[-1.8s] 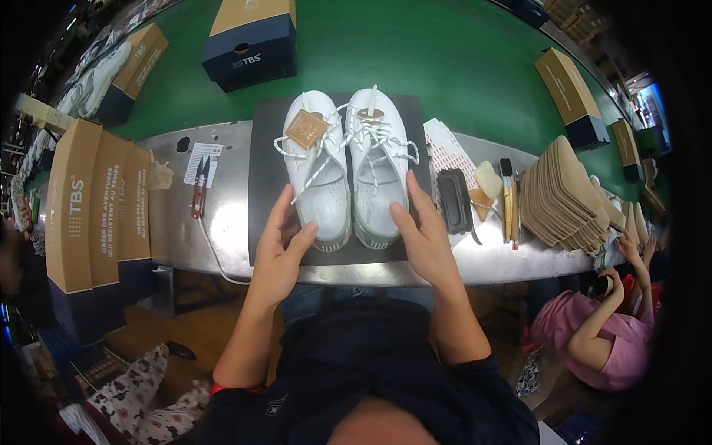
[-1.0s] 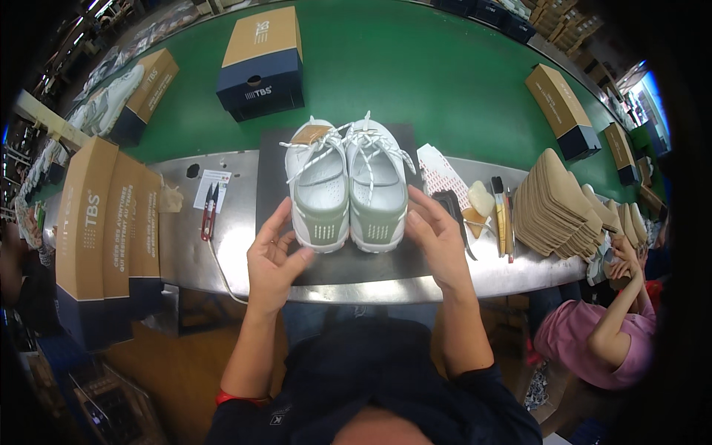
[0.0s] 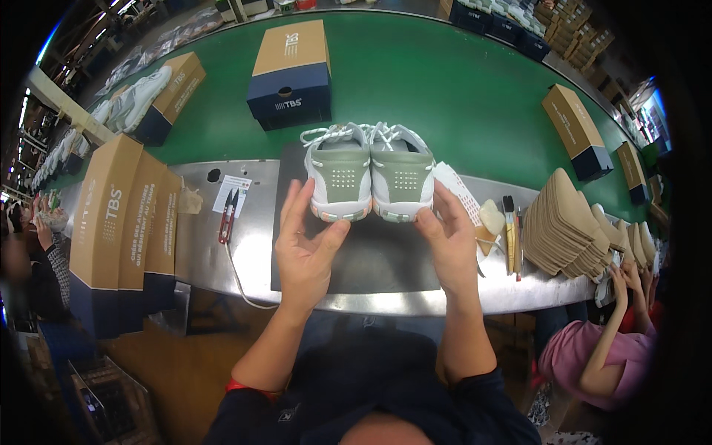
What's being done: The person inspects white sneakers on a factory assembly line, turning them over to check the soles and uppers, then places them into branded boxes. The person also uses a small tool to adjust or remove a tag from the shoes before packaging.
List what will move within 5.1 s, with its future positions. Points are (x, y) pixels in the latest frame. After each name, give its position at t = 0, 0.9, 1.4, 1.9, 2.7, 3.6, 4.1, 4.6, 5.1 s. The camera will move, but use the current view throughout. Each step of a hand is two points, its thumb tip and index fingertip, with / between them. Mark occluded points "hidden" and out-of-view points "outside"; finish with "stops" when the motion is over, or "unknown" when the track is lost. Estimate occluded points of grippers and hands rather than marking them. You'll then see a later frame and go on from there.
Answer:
white sneaker with green heel and brown tag: (338, 175) (341, 162) (341, 165) (337, 205) (336, 205) (359, 209) (361, 235) (350, 227) (332, 191)
white sneaker with green heel: (400, 175) (409, 166) (408, 169) (389, 206) (394, 204) (414, 210) (426, 237) (425, 223) (410, 196)
left hand: (341, 221)/(307, 181) (314, 190)/(312, 157) (314, 192)/(312, 160) (351, 269)/(305, 230) (357, 255)/(313, 224) (356, 250)/(353, 218) (380, 212)/(377, 134) (357, 196)/(361, 149) (322, 170)/(311, 141)
right hand: (417, 210)/(430, 177) (446, 181)/(433, 159) (442, 183)/(427, 163) (414, 235)/(429, 204) (391, 253)/(425, 211) (416, 236)/(416, 199) (429, 221)/(411, 140) (427, 202)/(434, 140) (422, 167)/(421, 148)

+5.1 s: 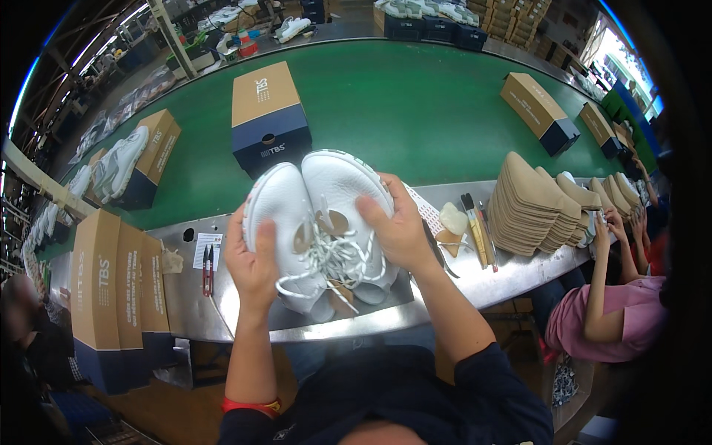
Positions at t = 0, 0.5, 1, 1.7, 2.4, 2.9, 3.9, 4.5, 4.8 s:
white sneaker with green heel and brown tag: (284, 234) (276, 233) (281, 226) (297, 234) (305, 245) (287, 258) (248, 125) (275, 98) (275, 98)
white sneaker with green heel: (354, 222) (345, 218) (349, 210) (358, 218) (352, 235) (354, 234) (316, 116) (313, 90) (313, 90)
left hand: (270, 218)/(258, 193) (260, 240)/(251, 220) (298, 275)/(277, 249) (292, 272)/(289, 247) (309, 265)/(286, 234) (275, 273)/(299, 255) (248, 119)/(265, 119) (285, 137)/(261, 129) (208, 175)/(199, 174)
right hand: (357, 195)/(357, 176) (365, 206)/(362, 190) (361, 251)/(366, 220) (379, 244)/(370, 225) (361, 261)/(371, 228) (366, 262)/(343, 252) (345, 126)/(334, 116) (303, 228)/(304, 204) (303, 238)/(303, 217)

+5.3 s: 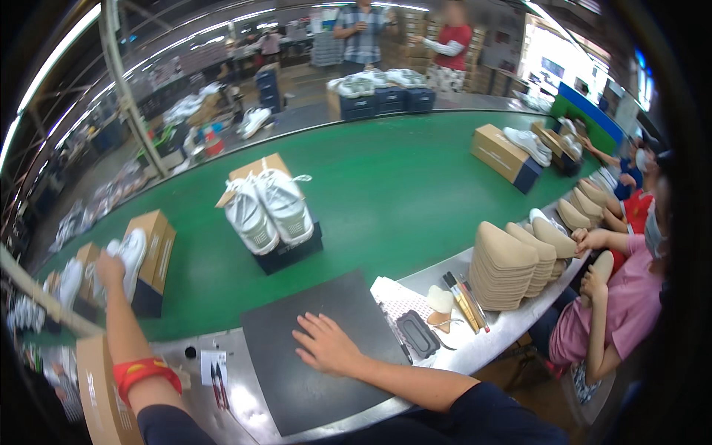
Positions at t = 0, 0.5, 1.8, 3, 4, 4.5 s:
white sneaker with brown tag: (111, 265) (108, 268) (277, 366) (278, 360) (285, 362) (285, 362)
white sneaker with blue tag: (131, 261) (131, 264) (326, 360) (329, 350) stops
left hand: (113, 257)/(103, 250) (116, 264)/(104, 273) (284, 376)/(275, 368) (320, 406)/(282, 386) (193, 431)/(194, 425) (200, 405)/(202, 398)
right hand: (300, 351)/(297, 332) (300, 353)/(298, 332) (342, 329)/(334, 320) (358, 343)/(355, 328) stops

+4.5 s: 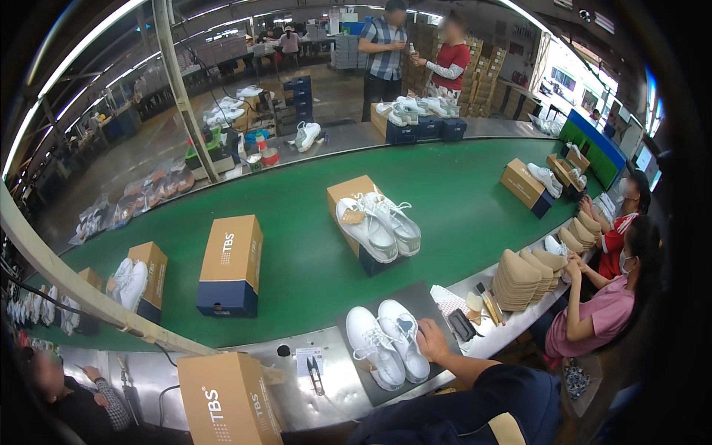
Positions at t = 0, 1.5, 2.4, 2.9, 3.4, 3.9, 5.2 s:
stack of tan and navy shoe boxes: (228, 400) (234, 421) outside hidden hidden hidden (61, 377)
left hand: (295, 395)/(292, 389) (310, 396)/(304, 390) outside outside outside unknown
right hand: (419, 334)/(418, 323) (350, 337)/(342, 330) outside outside outside unknown

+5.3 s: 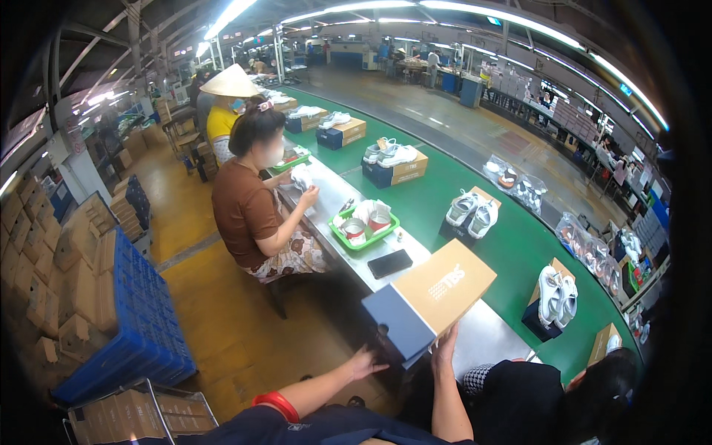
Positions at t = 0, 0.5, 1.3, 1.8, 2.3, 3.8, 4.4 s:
stack of tan and navy shoe boxes: (429, 298) (425, 266) (425, 266) (425, 266) hidden hidden hidden
left hand: (380, 349)/(381, 339) (286, 359)/(285, 353) (343, 345)/(344, 346) outside outside unknown
right hand: (459, 323)/(450, 317) (425, 363)/(410, 367) outside outside outside unknown

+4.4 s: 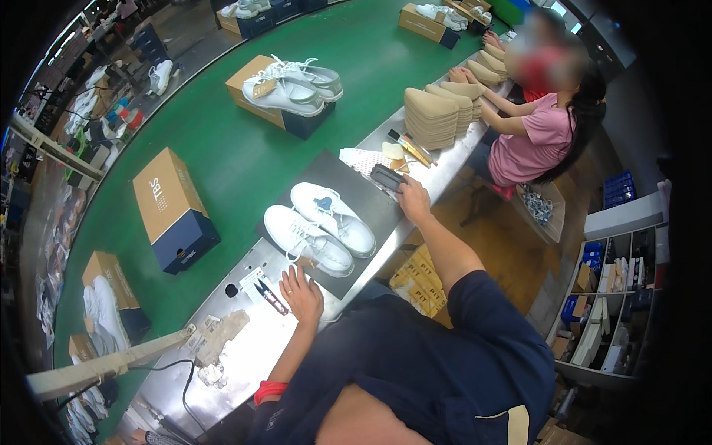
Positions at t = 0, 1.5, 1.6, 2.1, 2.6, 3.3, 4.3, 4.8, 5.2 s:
white sneaker with blue tag: (334, 219) (334, 219) (334, 219) (334, 219) (334, 219) (334, 219) (334, 219) (334, 221) (331, 203)
left hand: (311, 282)/(298, 267) (319, 285)/(305, 270) (319, 285)/(305, 271) (319, 289)/(304, 274) (322, 294)/(303, 273) (293, 293)/(278, 281) (299, 278)/(294, 276) (312, 274)/(299, 269) (330, 264)/(288, 259)
right hand: (397, 195)/(400, 185) (365, 217)/(366, 196) (365, 217)/(366, 197) (364, 219)/(365, 199) (363, 220)/(364, 201) (359, 235)/(348, 221) (362, 235)/(351, 223) (353, 222)/(348, 205) (356, 218)/(347, 186)

